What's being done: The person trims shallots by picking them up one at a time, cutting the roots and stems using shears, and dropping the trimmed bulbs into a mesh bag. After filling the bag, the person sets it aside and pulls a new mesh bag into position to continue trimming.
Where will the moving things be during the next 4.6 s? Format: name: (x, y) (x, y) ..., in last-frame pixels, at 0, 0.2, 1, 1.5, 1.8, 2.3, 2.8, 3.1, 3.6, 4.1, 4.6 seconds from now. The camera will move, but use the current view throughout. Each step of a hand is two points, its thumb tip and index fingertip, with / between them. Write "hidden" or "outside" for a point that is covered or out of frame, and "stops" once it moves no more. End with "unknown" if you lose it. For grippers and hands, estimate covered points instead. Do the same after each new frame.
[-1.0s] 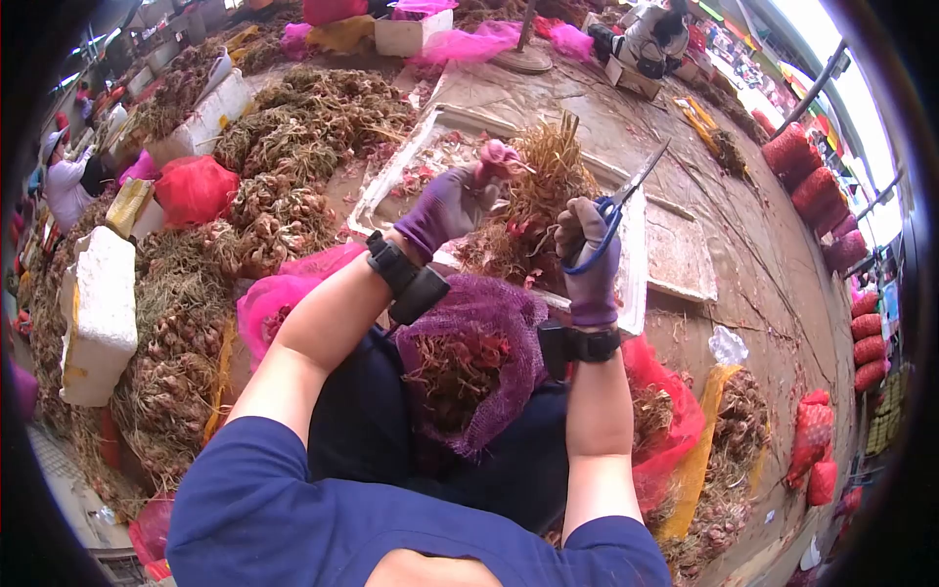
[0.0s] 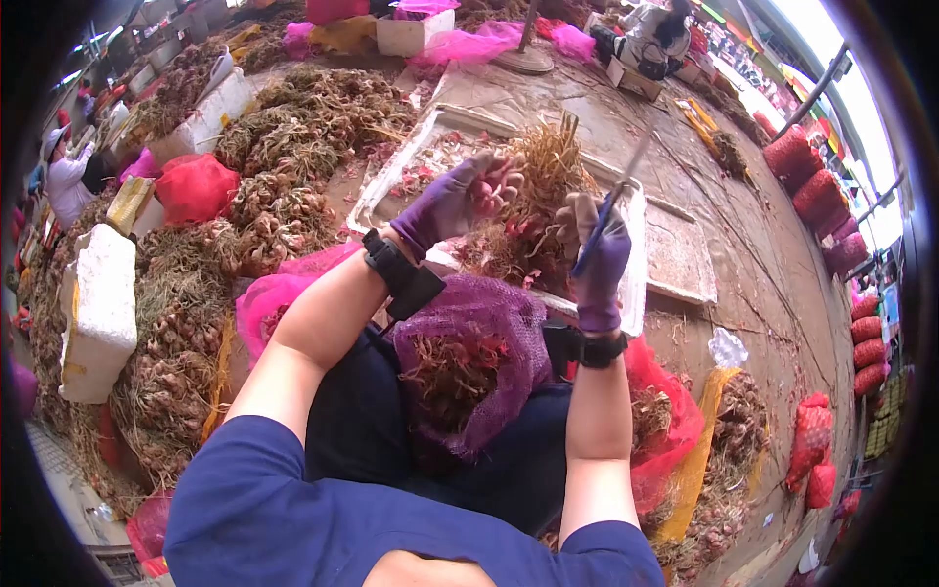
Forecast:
blue-handled shears: (613, 198) (535, 208) (594, 197) (570, 211) (557, 206) (620, 205) (612, 241) (560, 199) (535, 170) (520, 249) (525, 242)
handful of pink shallot bulbs: (490, 189) (474, 168) (432, 155) (255, 304) hidden hidden hidden hidden hidden hidden hidden
bundle of shallots with dry stems: (540, 201) (540, 201) (540, 201) (540, 201) (540, 201) (540, 201) (540, 194) (579, 193) (561, 189) (554, 198) (554, 198)
left hand: (493, 155)/(518, 162) (467, 139)/(493, 147) (421, 132)/(459, 146) (258, 284)/(261, 296) (248, 311)/(246, 308) (294, 183)/(295, 170) (514, 203)/(506, 190) (525, 206)/(515, 192) (503, 231)/(498, 218) (475, 199)/(473, 151) (482, 208)/(488, 161)
right hand: (577, 200)/(569, 203) (517, 222)/(531, 221) (580, 201)/(553, 211) (555, 218)/(540, 226) (541, 211)/(531, 220) (598, 208)/(595, 206) (592, 230)/(597, 243) (544, 215)/(557, 217) (530, 185)/(538, 192) (520, 260)/(515, 289) (520, 227)/(499, 254)

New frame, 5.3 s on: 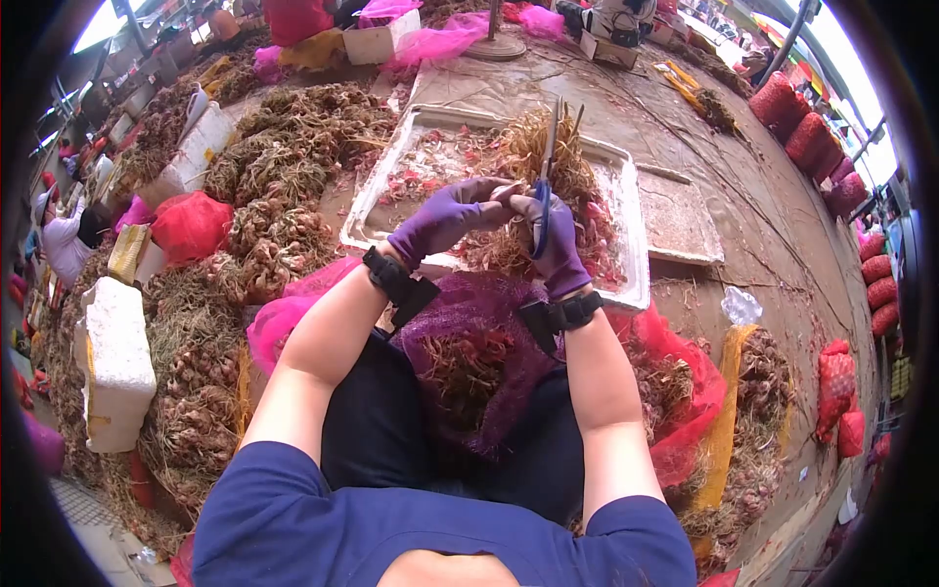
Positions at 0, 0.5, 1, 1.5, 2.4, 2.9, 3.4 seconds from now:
blue-handled shears: (544, 183) (552, 183) (552, 178) (554, 176) (581, 181) (565, 180) (518, 220)
single pink shallot: (505, 194) (515, 195) (507, 198) (484, 186) (510, 186) (484, 171) (470, 167)
left hand: (502, 208)/(515, 190) (509, 212)/(519, 188) (508, 215)/(532, 194) (474, 168)/(490, 174) (461, 159)/(468, 156) (486, 171)/(501, 176) (460, 151)/(479, 167)
right hand: (518, 199)/(514, 199) (531, 194)/(523, 201) (527, 201)/(522, 196) (529, 187)/(531, 180) (540, 183)/(536, 186) (543, 184)/(538, 191) (499, 239)/(521, 243)

